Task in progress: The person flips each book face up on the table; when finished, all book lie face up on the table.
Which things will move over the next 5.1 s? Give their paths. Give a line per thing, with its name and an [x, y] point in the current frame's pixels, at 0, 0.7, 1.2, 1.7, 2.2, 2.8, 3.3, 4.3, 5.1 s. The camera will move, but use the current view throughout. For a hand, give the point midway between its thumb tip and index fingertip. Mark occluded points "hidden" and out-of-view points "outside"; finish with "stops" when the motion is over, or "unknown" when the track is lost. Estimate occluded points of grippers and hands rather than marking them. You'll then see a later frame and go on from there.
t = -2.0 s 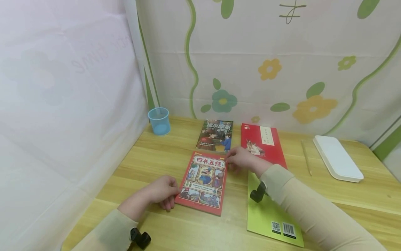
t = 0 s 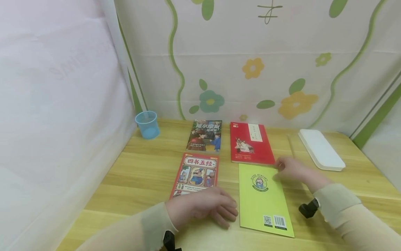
yellow-green book (鬼谷子): [264, 197] [264, 197] [264, 197] [264, 198] [264, 198] [264, 199] [264, 199] [266, 193] [269, 186]
left hand: [237, 208] [240, 212] [240, 206] [245, 209] [245, 211] [244, 210] [243, 207] [245, 212] [245, 207]
right hand: [276, 174] [276, 176] [276, 176] [276, 176] [275, 176] [276, 173] [276, 173] [274, 165] [280, 159]

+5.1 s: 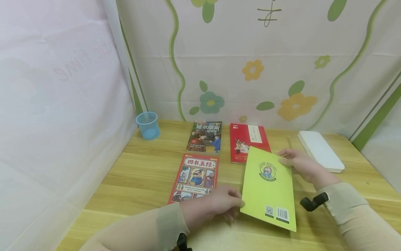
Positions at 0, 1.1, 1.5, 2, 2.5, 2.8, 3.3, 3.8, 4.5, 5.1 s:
yellow-green book (鬼谷子): [268, 186] [263, 178] [262, 175] [261, 171] [262, 166] [263, 164] [259, 158] [259, 163] [266, 181] [272, 192]
left hand: [244, 207] [235, 188] [236, 189] [237, 188] [238, 185] [238, 184] [238, 182] [240, 188] [240, 188] [238, 194]
right hand: [279, 160] [280, 154] [281, 148] [285, 144] [283, 148] [284, 147] [283, 145] [284, 146] [279, 153] [279, 158]

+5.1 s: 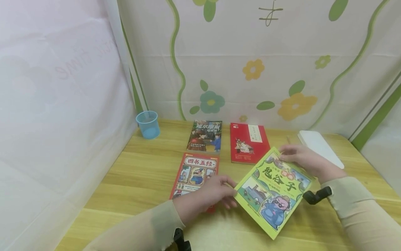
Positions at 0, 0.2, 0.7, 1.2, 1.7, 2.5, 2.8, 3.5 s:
yellow-green book (鬼谷子): [273, 191] [273, 196] [265, 187] [260, 182] [260, 189] [258, 197] stops
left hand: [239, 193] [241, 200] [237, 196] [234, 193] [237, 204] [238, 214] [236, 214] [234, 209]
right hand: [279, 157] [276, 159] [278, 161] [282, 163] [282, 164] [271, 169] [271, 170] [276, 167]

